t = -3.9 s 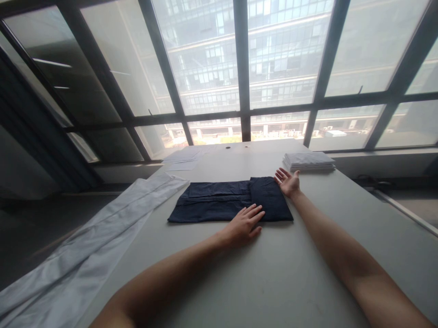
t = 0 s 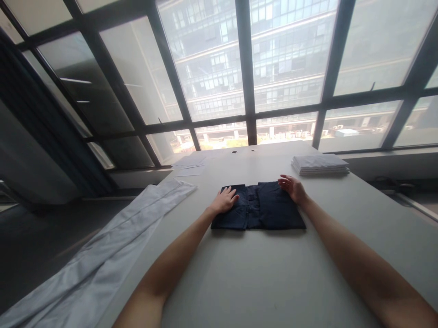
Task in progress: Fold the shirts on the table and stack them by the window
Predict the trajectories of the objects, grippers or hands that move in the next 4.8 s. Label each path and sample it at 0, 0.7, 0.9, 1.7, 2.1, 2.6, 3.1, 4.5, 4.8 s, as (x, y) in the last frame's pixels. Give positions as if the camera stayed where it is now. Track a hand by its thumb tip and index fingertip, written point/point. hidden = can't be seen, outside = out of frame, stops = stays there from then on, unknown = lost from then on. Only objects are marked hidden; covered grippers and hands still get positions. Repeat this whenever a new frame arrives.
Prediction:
navy blue shirt: (257, 206) (255, 206) (255, 206) (255, 206) (255, 205) (244, 205) (234, 209) stops
left hand: (239, 196)/(237, 190) (248, 194)/(246, 187) (249, 195)/(246, 188) (260, 201)/(260, 191) (259, 202)/(256, 193) (240, 190)/(244, 191) (229, 183)/(233, 191) (233, 191)/(236, 186) (233, 193)/(232, 186)
right hand: (285, 176)/(282, 176) (256, 196)/(258, 188) (257, 192)/(259, 187) (283, 198)/(289, 196) (274, 188)/(278, 186) (249, 178)/(251, 178) (223, 185)/(226, 190) (228, 205)/(235, 193) (229, 209)/(234, 195)

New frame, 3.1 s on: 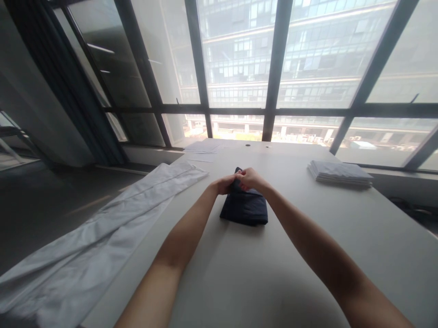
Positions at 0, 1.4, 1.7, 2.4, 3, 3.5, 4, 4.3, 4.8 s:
navy blue shirt: (244, 201) (242, 198) (243, 199) (256, 208) (265, 203) stops
left hand: (243, 175)/(246, 184) (245, 184)/(248, 179) (245, 185)/(243, 179) (256, 192)/(260, 187) (248, 211)/(253, 192) (241, 206)/(257, 204) (244, 209)/(250, 197) (239, 201)/(235, 199) (245, 199)/(243, 200)
right hand: (237, 176)/(239, 181) (240, 196)/(247, 185) (240, 201)/(246, 188) (240, 211)/(244, 197) (290, 227)/(278, 210) (287, 217)/(278, 211) (291, 217)/(285, 209) (300, 212)/(301, 212) (290, 209)/(290, 208)

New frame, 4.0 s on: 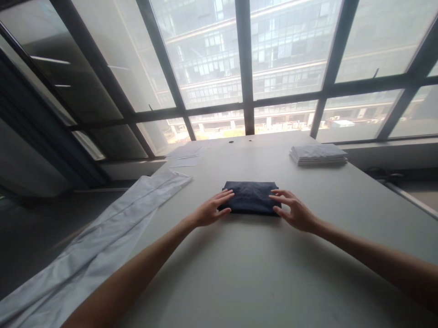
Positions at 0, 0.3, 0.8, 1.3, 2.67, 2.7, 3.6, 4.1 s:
navy blue shirt: (250, 198) (250, 198) (250, 196) (267, 183) (317, 147) (318, 148) stops
left hand: (230, 210)/(235, 196) (224, 202)/(221, 200) (229, 199)/(228, 200) (237, 179)/(237, 174) (305, 152)/(302, 148) (304, 153)/(302, 148) (250, 200)/(253, 193) (251, 203)/(254, 195)
right hand: (275, 208)/(269, 201) (282, 201)/(284, 201) (273, 200)/(274, 199) (298, 180)/(298, 177) (344, 145)/(345, 145) (345, 146)/(346, 146) (288, 180)/(283, 180) (286, 184)/(282, 184)

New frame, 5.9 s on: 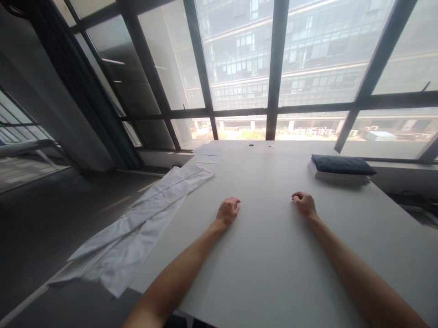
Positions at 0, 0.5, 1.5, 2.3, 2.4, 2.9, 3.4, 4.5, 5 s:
white shirt: (149, 205) (149, 205) (149, 205) (149, 205) (148, 209) (161, 190) (225, 205) (269, 209) (265, 211)
left hand: (236, 205)/(241, 203) (236, 205)/(240, 203) (239, 204)/(241, 204) (172, 203)/(172, 198) (165, 208)/(166, 205) (171, 181)/(176, 183) (260, 218)/(257, 219) (262, 215)/(257, 203) (259, 219)/(247, 207)
right hand: (294, 198)/(291, 198) (295, 198)/(291, 198) (298, 198)/(293, 197) (297, 201)/(292, 200) (297, 201)/(293, 200) (295, 201)/(292, 201) (295, 201)/(291, 201) (288, 201)/(286, 197) (280, 209)/(279, 200)

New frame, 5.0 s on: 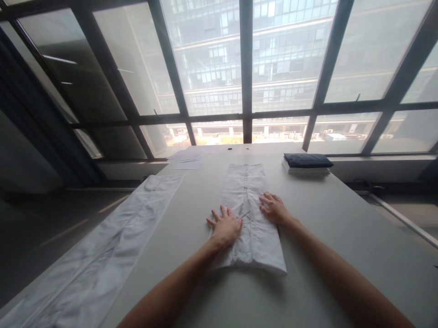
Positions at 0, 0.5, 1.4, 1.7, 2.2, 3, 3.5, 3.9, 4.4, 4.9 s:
white shirt: (247, 210) (247, 210) (249, 213) (255, 213) (253, 213) (257, 213) (256, 213) (250, 213) (245, 214) (250, 213)
left hand: (241, 220)/(229, 210) (240, 218)/(237, 205) (240, 218)/(237, 206) (240, 218)/(237, 206) (241, 218)/(237, 206) (240, 218)/(238, 205) (239, 215)/(238, 205) (216, 204)/(213, 192) (206, 205)/(205, 196) (239, 205)/(237, 197)
right hand: (261, 207)/(259, 198) (261, 207)/(258, 199) (272, 189)/(265, 196) (292, 192)/(290, 199) (266, 182)/(266, 186) (284, 176)/(284, 176) (272, 203)/(278, 194) stops

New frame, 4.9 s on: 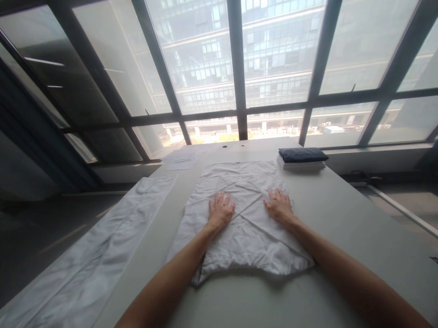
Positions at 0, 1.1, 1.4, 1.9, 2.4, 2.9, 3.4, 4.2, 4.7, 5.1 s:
left hand: (233, 204)/(231, 195) (226, 201)/(231, 191) (226, 203)/(226, 190) (148, 192)/(149, 196) (133, 206)/(126, 194) (179, 226)/(183, 215) (215, 213)/(217, 204) (220, 213)/(222, 204) stops
right hand: (266, 200)/(270, 191) (266, 200)/(270, 191) (266, 200)/(270, 191) (266, 200)/(269, 191) (266, 200)/(269, 192) (266, 200)/(269, 192) (269, 196)/(268, 195) (277, 189)/(279, 183) (328, 180)/(328, 183) (355, 190)/(365, 181)

